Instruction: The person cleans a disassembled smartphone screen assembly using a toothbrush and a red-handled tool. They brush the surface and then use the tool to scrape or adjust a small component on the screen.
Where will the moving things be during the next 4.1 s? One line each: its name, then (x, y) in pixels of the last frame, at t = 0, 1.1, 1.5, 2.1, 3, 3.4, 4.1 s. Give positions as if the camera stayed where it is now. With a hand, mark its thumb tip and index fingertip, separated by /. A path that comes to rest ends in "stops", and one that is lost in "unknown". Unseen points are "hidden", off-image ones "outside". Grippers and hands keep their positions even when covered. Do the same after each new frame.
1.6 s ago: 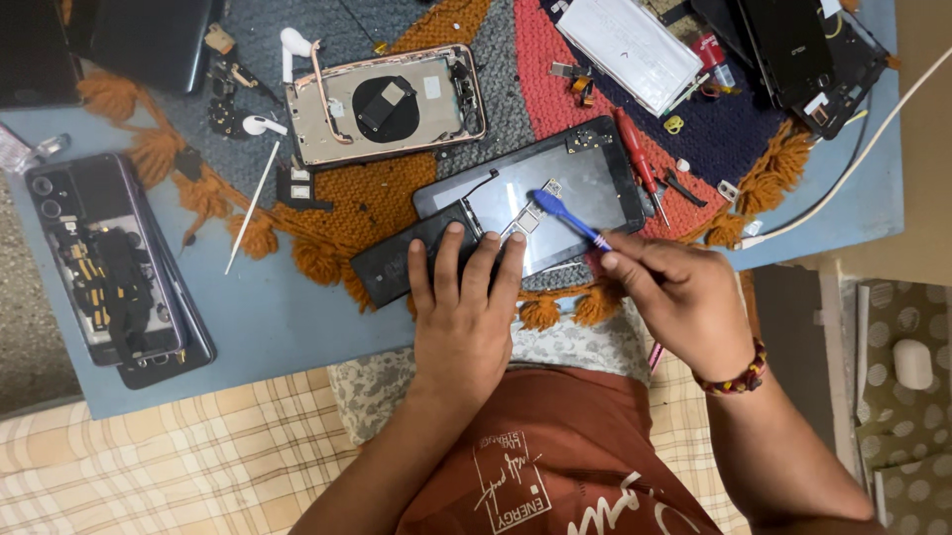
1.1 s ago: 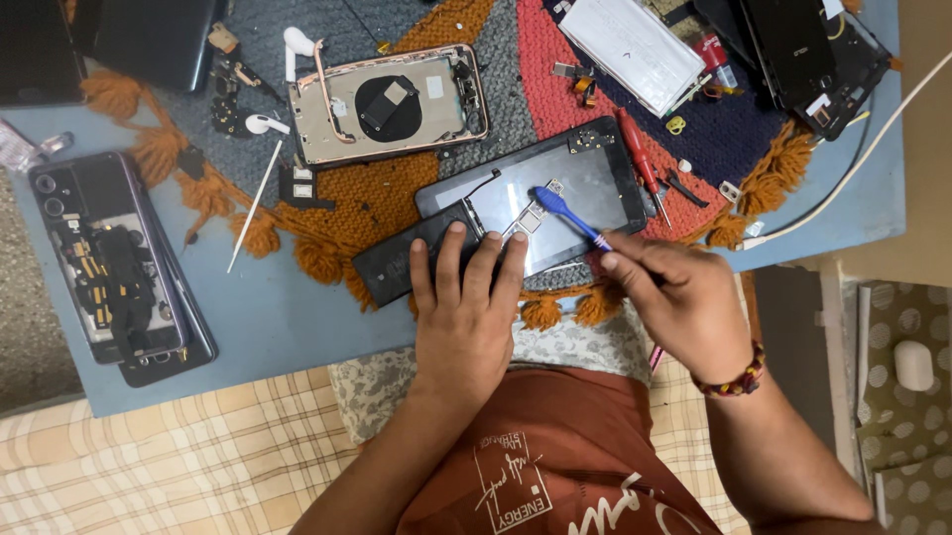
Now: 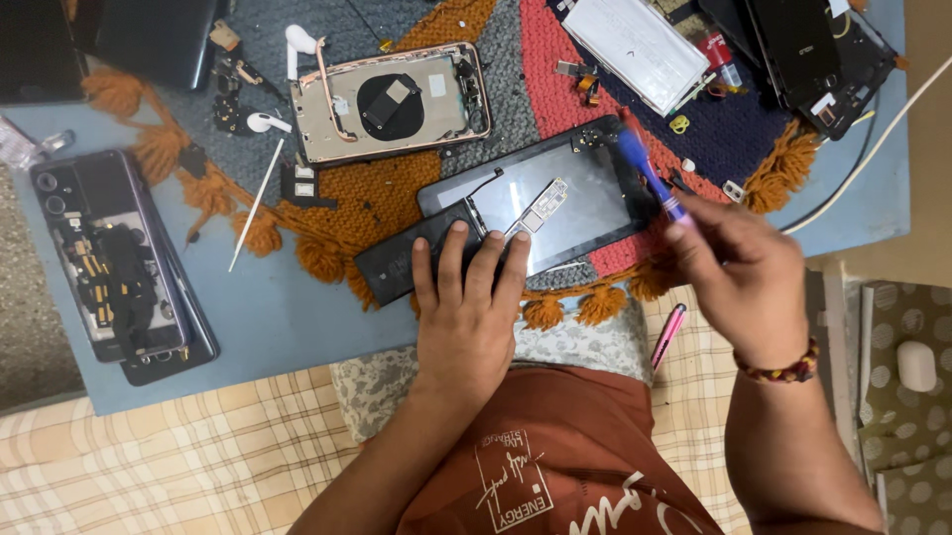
blue and pink toothbrush: (675, 211) (701, 184) stops
red-handled screwdriver: (640, 149) (646, 156) (648, 156) (645, 151) (612, 266) stops
right hand: (673, 228)/(679, 199) (647, 202)/(662, 179) (649, 186)/(667, 163) (651, 174)/(673, 153) (576, 257)/(598, 262) stops

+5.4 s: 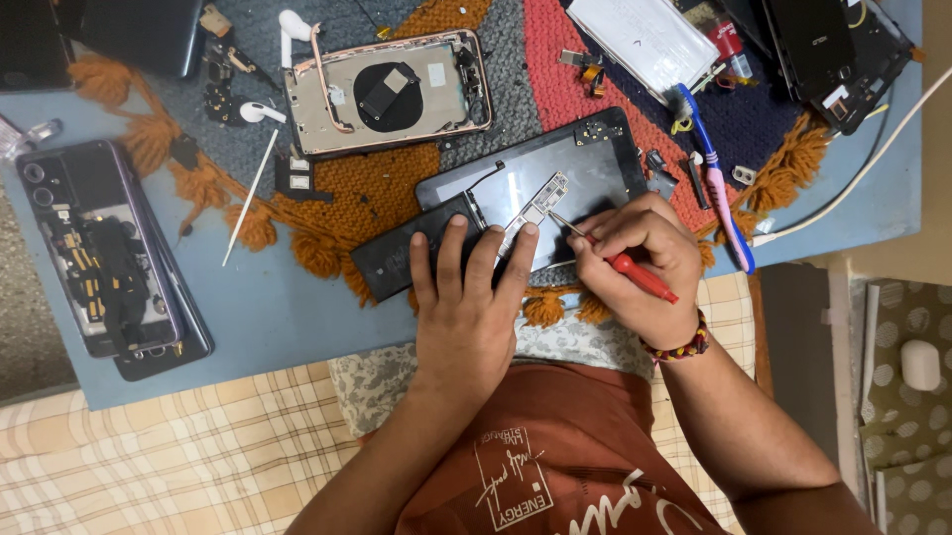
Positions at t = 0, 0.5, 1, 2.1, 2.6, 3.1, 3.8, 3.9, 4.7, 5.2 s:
red-handled screwdriver: (619, 262) (620, 259) (621, 259) (620, 258) (616, 257) (617, 258) (615, 256) (615, 256) (619, 256) (676, 251)
right hand: (577, 244)/(604, 255) (579, 242)/(604, 251) (580, 242)/(600, 249) (576, 242)/(598, 247) (572, 243)/(598, 245) (575, 242)/(599, 249) (572, 244)/(597, 249) (573, 243)/(598, 248) (578, 242)/(601, 244) (636, 229)/(658, 225)

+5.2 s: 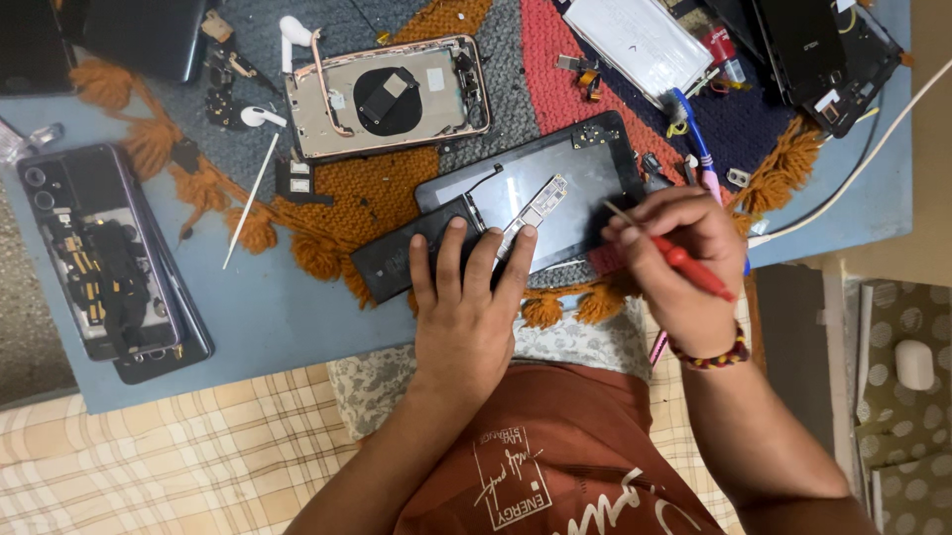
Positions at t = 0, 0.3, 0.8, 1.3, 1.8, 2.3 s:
red-handled screwdriver: (672, 254) (767, 216) (756, 160) (763, 157) (760, 152) (762, 148)
right hand: (633, 233)/(654, 228) (723, 186)/(748, 175) (739, 175)/(769, 146) (750, 180)/(775, 158) (749, 177)/(771, 159) (726, 186)/(741, 177)

